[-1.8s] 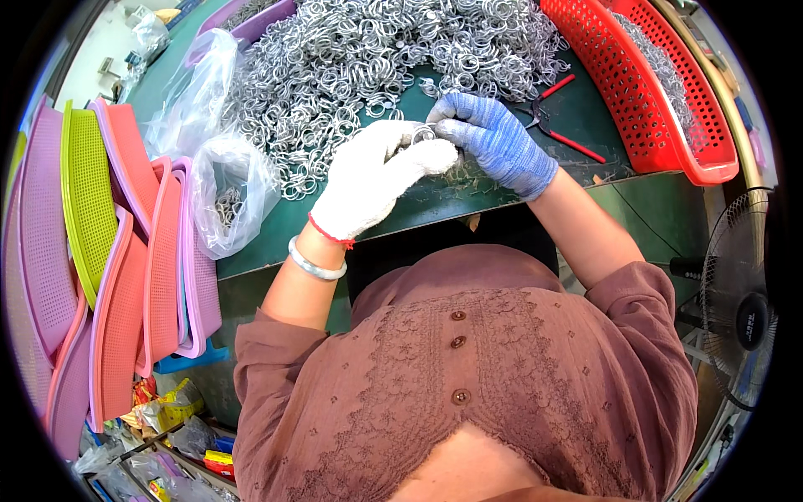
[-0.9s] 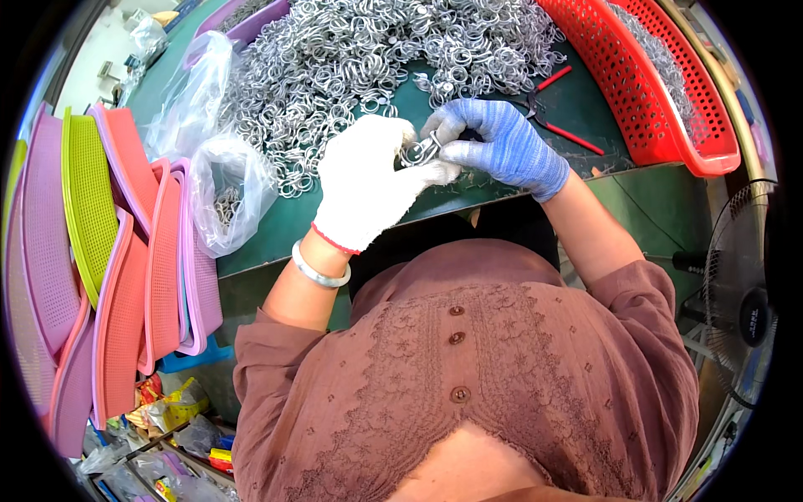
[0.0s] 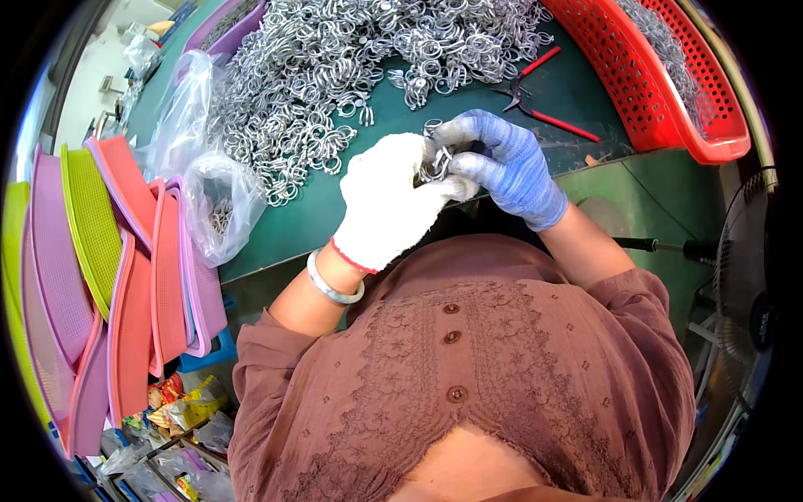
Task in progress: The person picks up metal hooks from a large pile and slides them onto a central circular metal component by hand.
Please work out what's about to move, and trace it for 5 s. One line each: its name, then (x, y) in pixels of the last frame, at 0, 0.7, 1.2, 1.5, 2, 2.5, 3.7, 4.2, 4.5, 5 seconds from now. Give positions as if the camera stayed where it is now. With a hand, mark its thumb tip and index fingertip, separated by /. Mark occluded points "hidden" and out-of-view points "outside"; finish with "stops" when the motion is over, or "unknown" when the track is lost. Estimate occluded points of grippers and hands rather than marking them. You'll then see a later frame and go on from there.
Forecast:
bunch of interlocked metal ring hooks: (435, 163) (441, 162) (446, 175) (442, 174) (437, 176) (446, 149) (432, 167) (445, 155) (432, 158) (417, 159)
left hand: (464, 189)/(436, 162) (457, 194)/(435, 173) (453, 205)/(441, 183) (462, 203)/(451, 182) (453, 200)/(431, 163) (448, 180)/(436, 147) (444, 185)/(434, 158) (437, 185)/(421, 145) (410, 184)/(382, 150) (418, 181)/(410, 153)
right hand: (453, 161)/(439, 137) (461, 169)/(441, 149) (461, 180)/(452, 160) (457, 182)/(453, 158) (460, 178)/(446, 153) (470, 132)/(446, 120) (451, 153)/(430, 141) (455, 143)/(438, 133) (448, 144)/(435, 133) (428, 147)/(413, 141)

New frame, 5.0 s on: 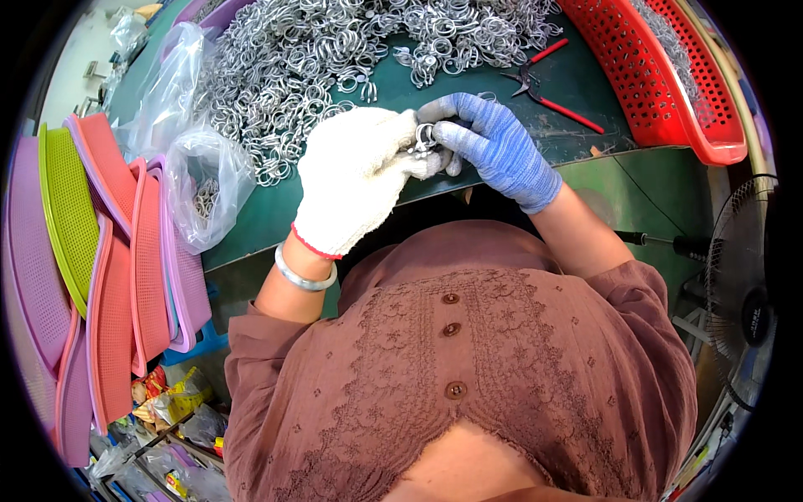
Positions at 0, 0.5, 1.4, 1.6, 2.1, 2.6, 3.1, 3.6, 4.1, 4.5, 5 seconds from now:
bunch of interlocked metal ring hooks: (424, 138) (412, 132) (398, 135) stops
left hand: (424, 162)/(418, 132) (397, 150)/(404, 134) (367, 132)/(400, 134) (365, 131)/(398, 134) (370, 133)/(397, 130) (372, 132)/(402, 136) (380, 136)/(401, 142) (381, 147)/(401, 143) (380, 147)/(405, 146) (379, 146)/(405, 148) (378, 147)/(398, 149)
right hand: (437, 126)/(420, 120) (432, 141)/(413, 120) (425, 143)/(419, 125) (422, 137)/(414, 116) (416, 150)/(410, 124) (425, 140)/(415, 125) (422, 147)/(418, 130) (414, 146)/(400, 133) (418, 158)/(405, 127) (420, 143)/(402, 134) (417, 141)/(407, 120)

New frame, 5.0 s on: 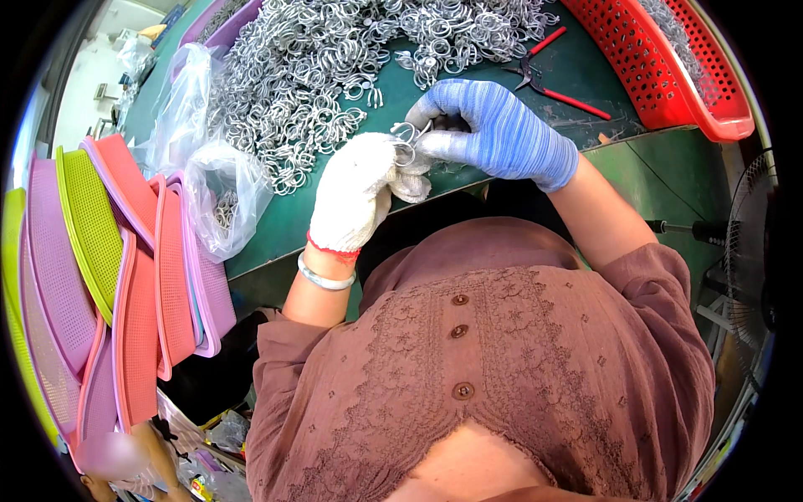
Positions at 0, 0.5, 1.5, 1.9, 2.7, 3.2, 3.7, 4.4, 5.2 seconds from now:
left hand: (387, 150)/(407, 150) (383, 152)/(409, 154) (383, 160)/(409, 155) (386, 144)/(414, 152) (376, 142)/(405, 149) (369, 119)/(399, 119) (379, 120)/(416, 125) (375, 127)/(419, 144) (382, 132)/(410, 150)
right hand: (424, 142)/(413, 122) (423, 132)/(411, 133) (427, 140)/(408, 134) (433, 134)/(428, 123) (431, 133)/(420, 127) (421, 121)/(407, 98) (427, 130)/(409, 99) (427, 121)/(418, 129) (428, 131)/(416, 131)

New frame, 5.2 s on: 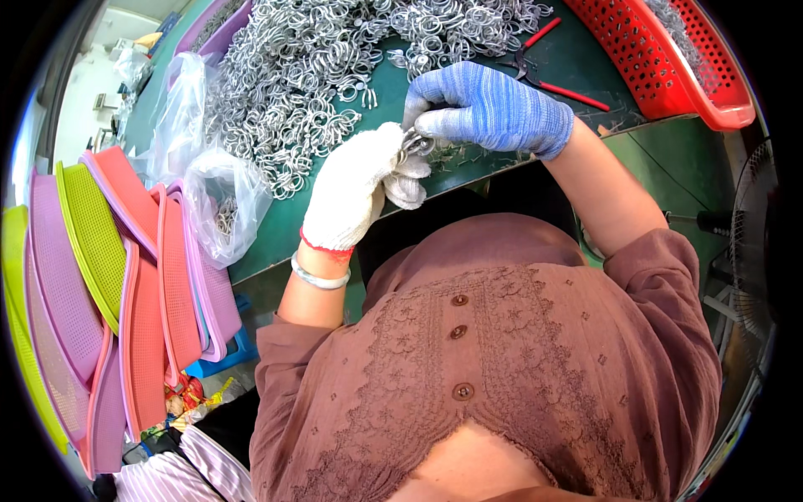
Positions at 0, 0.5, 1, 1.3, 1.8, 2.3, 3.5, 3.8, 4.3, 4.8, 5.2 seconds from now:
bunch of interlocked metal ring hooks: (417, 142) hidden hidden hidden hidden hidden (389, 150) (392, 143) (396, 131) (391, 133) (386, 134)
left hand: (378, 131)/(407, 147) (396, 140)/(406, 170) (297, 188)/(324, 214) (306, 177)/(336, 198) (364, 211)/(365, 230) (336, 202)/(368, 230) (350, 118)/(402, 135) (353, 114)/(404, 133) (373, 132)/(375, 105) (407, 153)/(388, 116) (418, 134)/(371, 121)
right hand: (423, 128)/(412, 128) (409, 132)/(415, 123) (337, 153)/(321, 149) (336, 146)/(324, 146) (379, 208)/(351, 179) (370, 183)/(349, 160) (410, 142)/(391, 141) (411, 137)/(393, 137) (414, 125)/(397, 127) (409, 126)/(393, 130) (405, 123)/(390, 129)

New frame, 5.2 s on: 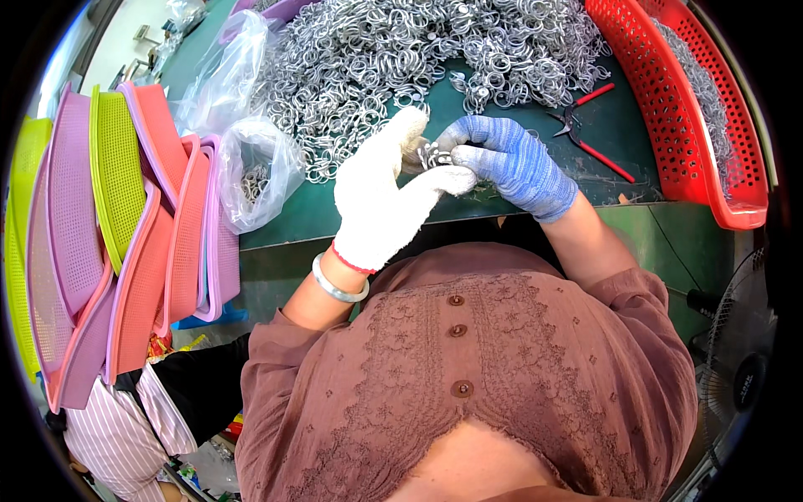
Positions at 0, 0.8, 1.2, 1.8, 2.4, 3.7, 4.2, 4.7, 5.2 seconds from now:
left hand: (464, 166)/(423, 139) (454, 171)/(448, 163) (444, 183)/(444, 153) (445, 171)/(451, 160) (433, 188)/(425, 155) (465, 195)/(430, 130) (432, 163)/(445, 163) (453, 174)/(436, 129) (436, 175)/(415, 172)

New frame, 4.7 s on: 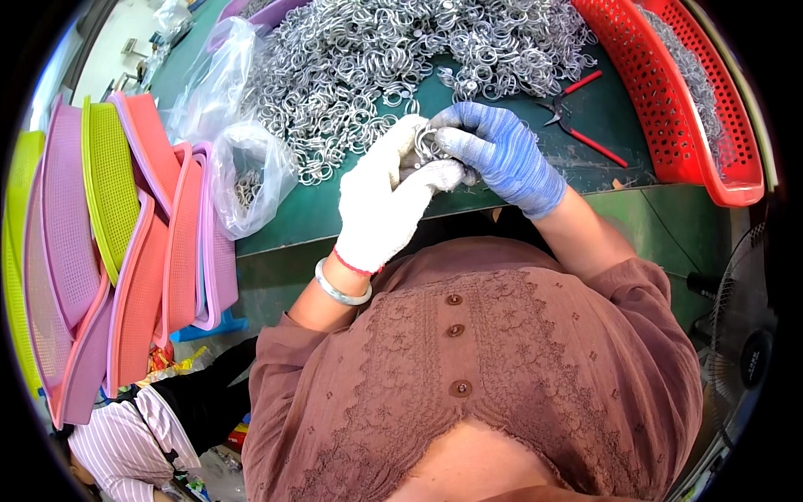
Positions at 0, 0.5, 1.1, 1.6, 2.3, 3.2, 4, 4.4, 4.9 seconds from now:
bunch of interlocked metal ring hooks: (429, 144) (432, 142) (435, 150) (432, 163) (427, 166) (431, 164) (438, 155) (429, 162) (426, 155)
left hand: (445, 168)/(426, 124) (428, 170)/(407, 168) (405, 199)/(366, 169) (427, 181)/(421, 175) (419, 178)/(420, 161) (409, 182)/(422, 170) (443, 182)/(427, 157) (455, 178)/(434, 162) (437, 172)/(443, 170)
right hand: (439, 134)/(426, 132) (440, 140)/(427, 135) (447, 137)/(431, 140) (446, 163)/(424, 133) (443, 164)/(427, 132) (444, 154)/(429, 146) (448, 140)/(435, 139) (445, 158)/(432, 143) (449, 157)/(433, 146)

